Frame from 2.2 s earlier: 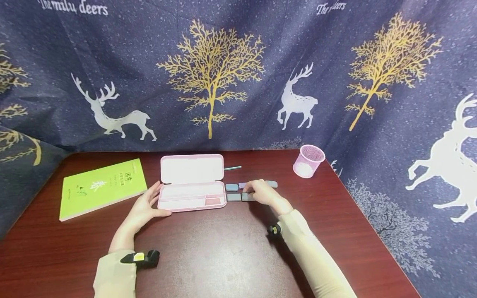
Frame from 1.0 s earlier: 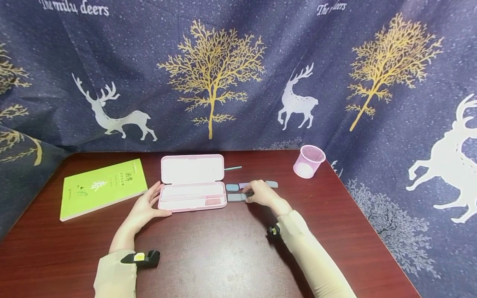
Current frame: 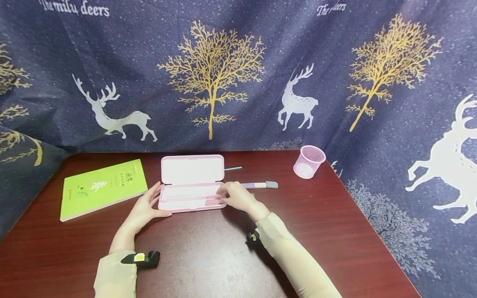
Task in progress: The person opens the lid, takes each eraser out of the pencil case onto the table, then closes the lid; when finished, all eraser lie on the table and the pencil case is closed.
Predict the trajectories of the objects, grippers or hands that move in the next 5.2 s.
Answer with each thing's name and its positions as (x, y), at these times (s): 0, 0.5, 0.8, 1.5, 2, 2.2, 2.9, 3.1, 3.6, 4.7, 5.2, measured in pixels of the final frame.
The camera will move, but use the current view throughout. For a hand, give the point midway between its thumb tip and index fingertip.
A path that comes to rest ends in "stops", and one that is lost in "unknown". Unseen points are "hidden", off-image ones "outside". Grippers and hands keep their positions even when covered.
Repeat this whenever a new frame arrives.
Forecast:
right hand: (217, 197) (211, 199) (210, 200) (208, 201) (208, 201) (208, 201) (208, 201) (206, 200) (207, 200) (208, 201) (209, 197)

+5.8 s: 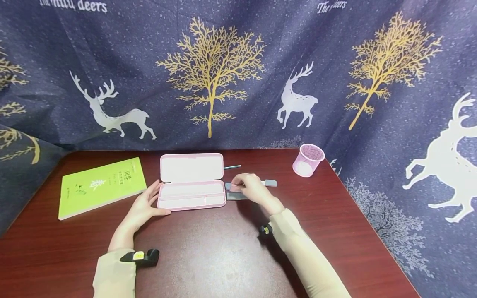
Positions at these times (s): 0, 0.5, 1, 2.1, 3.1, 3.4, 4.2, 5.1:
pink eraser: (236, 188) (254, 189) (260, 193) stops
right hand: (232, 187) (249, 189) (259, 192) (256, 195) (255, 195) (256, 195) (250, 186) (231, 169)

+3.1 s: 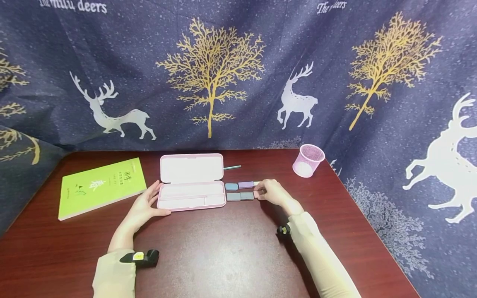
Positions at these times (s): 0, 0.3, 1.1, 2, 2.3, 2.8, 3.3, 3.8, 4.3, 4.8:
right hand: (255, 196) (256, 195) (250, 187) (231, 170) (227, 165) (223, 165) (221, 163) (220, 164) (219, 171) (219, 181)

